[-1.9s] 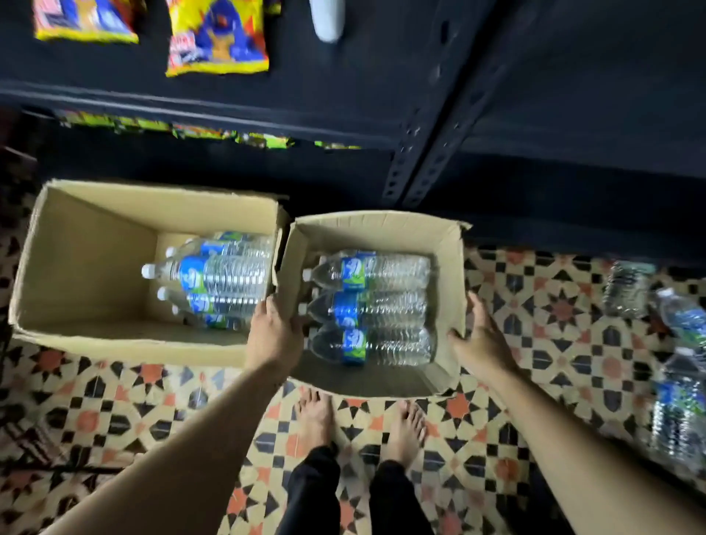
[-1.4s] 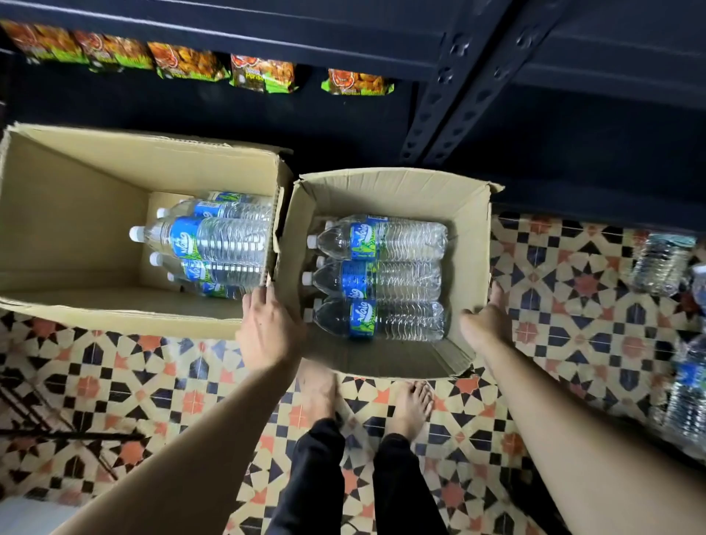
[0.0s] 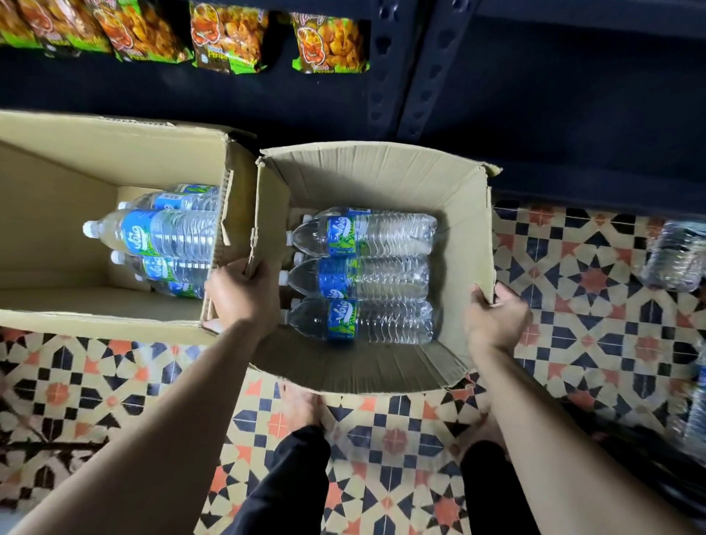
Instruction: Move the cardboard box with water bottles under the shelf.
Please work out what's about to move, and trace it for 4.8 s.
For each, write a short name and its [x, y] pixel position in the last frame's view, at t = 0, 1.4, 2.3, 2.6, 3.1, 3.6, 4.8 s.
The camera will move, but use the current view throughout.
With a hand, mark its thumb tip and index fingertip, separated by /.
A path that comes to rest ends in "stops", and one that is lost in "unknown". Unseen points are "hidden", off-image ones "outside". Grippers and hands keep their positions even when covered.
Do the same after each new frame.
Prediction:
small square cardboard box: [373, 267] [606, 306] [571, 303] [592, 308] stops
large rectangular cardboard box: [116, 226] [116, 226] [116, 226] [116, 226] [116, 226] [116, 226] [24, 205]
clear water bottle with blue label: [364, 234] [672, 275] [657, 272] [649, 271] stops
clear water bottle with blue label: [356, 277] [661, 319] [654, 316] [648, 318] stops
clear water bottle with blue label: [359, 320] [670, 365] [671, 362] [644, 366] stops
left hand: [264, 263]/[262, 290] [612, 306]/[646, 320] [579, 295]/[577, 294] [606, 278]/[588, 269] [471, 219]/[450, 192] [71, 180]/[74, 155] outside
right hand: [476, 290]/[479, 295] outside outside outside [660, 245]/[647, 212] [231, 173]/[249, 144] [229, 244]/[257, 238]

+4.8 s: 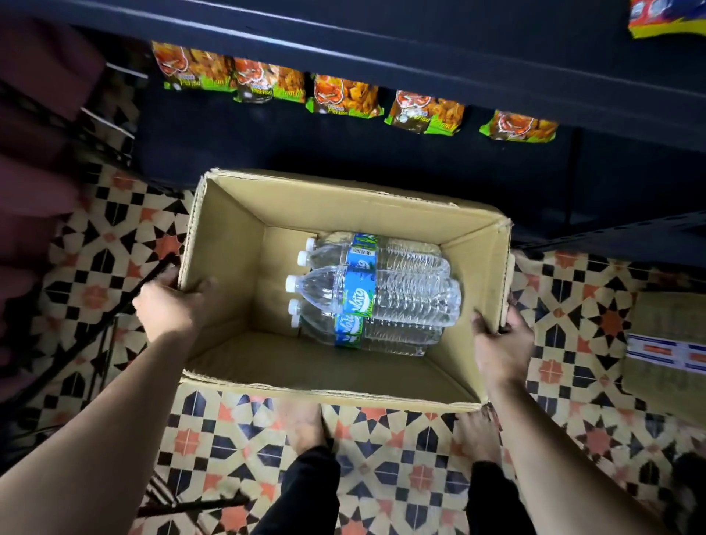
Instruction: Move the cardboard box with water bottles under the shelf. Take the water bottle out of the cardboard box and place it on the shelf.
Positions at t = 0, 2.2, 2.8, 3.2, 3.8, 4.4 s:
large rectangular cardboard box: [346, 289] [553, 339] [552, 339] [521, 330] [484, 313] [484, 313]
right hand: [472, 317]/[491, 310] outside outside outside outside outside

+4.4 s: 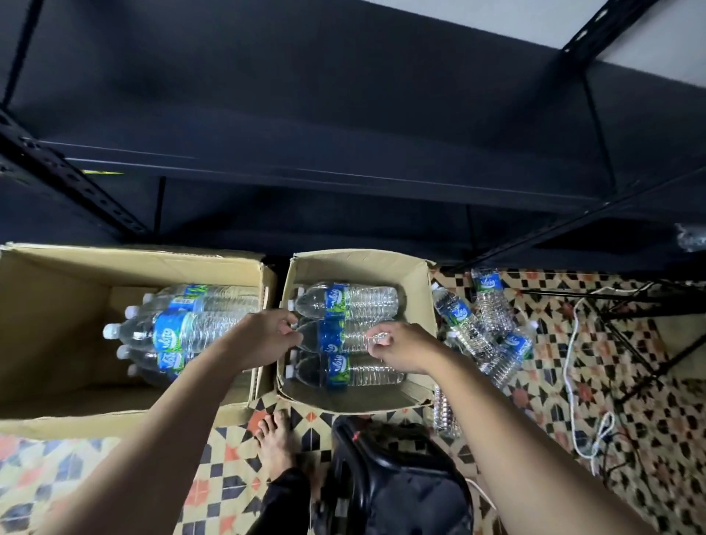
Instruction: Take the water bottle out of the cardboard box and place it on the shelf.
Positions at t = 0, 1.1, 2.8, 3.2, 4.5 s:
left hand: [301, 332]/[297, 317] [346, 330]/[340, 316] [350, 332]/[355, 332] [346, 315]/[349, 323] [348, 318]/[344, 319]
right hand: [368, 346]/[362, 334] [393, 330]/[379, 308] [356, 313]/[351, 281] [361, 313]/[355, 281] [352, 315]/[354, 276]

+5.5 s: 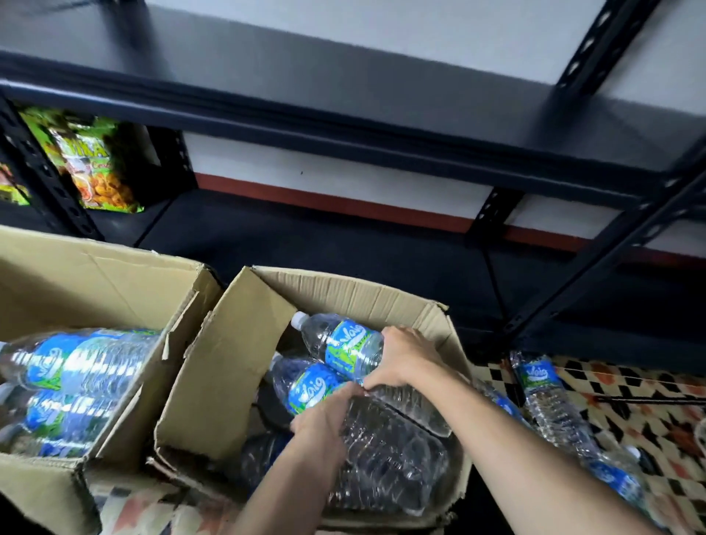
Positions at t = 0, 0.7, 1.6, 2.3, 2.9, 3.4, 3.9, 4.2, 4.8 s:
clear water bottle with blue label: [375, 364] [501, 323] outside outside outside outside outside stops
clear water bottle with blue label: [347, 419] [370, 309] outside outside outside outside outside outside outside
left hand: [368, 391]/[364, 401] [429, 318]/[348, 270] outside outside outside outside outside outside outside
right hand: [358, 384]/[383, 342] [438, 308]/[507, 268] outside outside outside outside outside [524, 76]/[558, 76] [522, 97]/[557, 93]

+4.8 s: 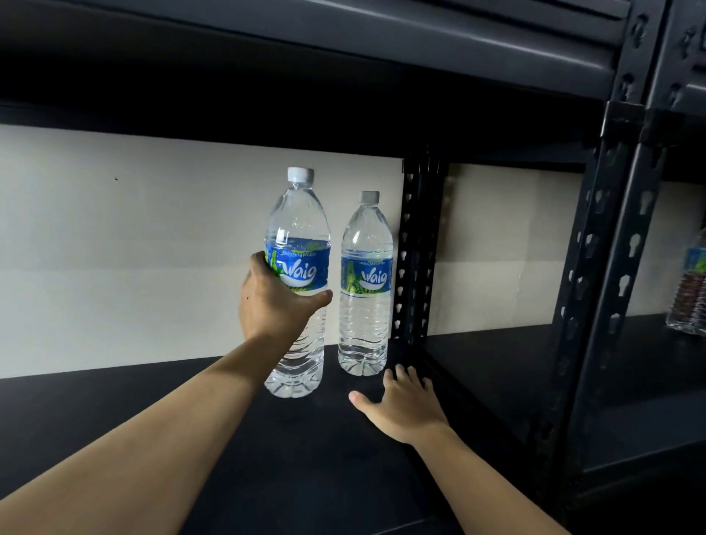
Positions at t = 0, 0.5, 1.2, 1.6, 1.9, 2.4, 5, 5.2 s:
left hand: [331, 292]/[280, 264] [336, 330]/[275, 282] [321, 349]/[273, 327] [316, 353]/[268, 325] [313, 354]/[270, 327] [319, 362]/[256, 331] unknown
right hand: [354, 391]/[390, 364] [354, 392]/[390, 366] [352, 393]/[386, 362] [353, 392]/[387, 361] [352, 391]/[387, 361] [352, 392]/[387, 364] outside outside

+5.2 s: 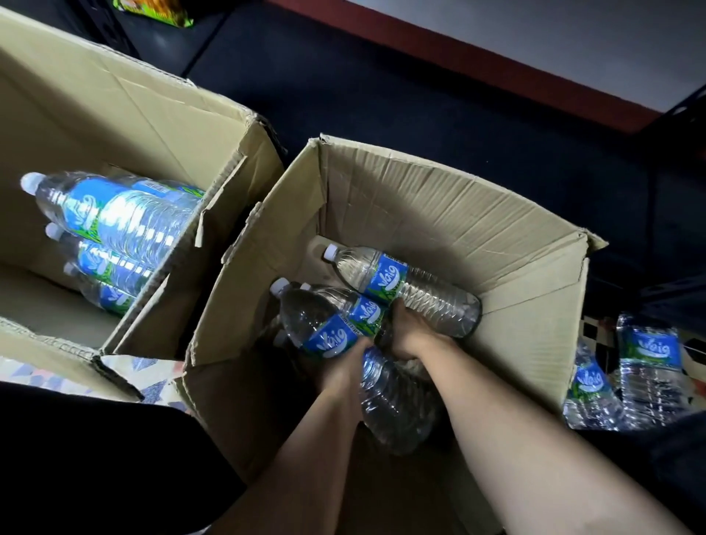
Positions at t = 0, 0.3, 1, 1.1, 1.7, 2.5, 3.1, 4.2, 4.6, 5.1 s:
clear water bottle with blue label: hidden hidden [366, 340] [375, 328] [411, 248] hidden hidden hidden hidden hidden
clear water bottle with blue label: [377, 328] [377, 328] [401, 326] [410, 317] [506, 263] hidden hidden hidden outside outside
right hand: [386, 349]/[397, 307] [379, 358]/[382, 313] [410, 315]/[408, 314] [413, 305]/[411, 312] [446, 279]/[503, 253] unknown

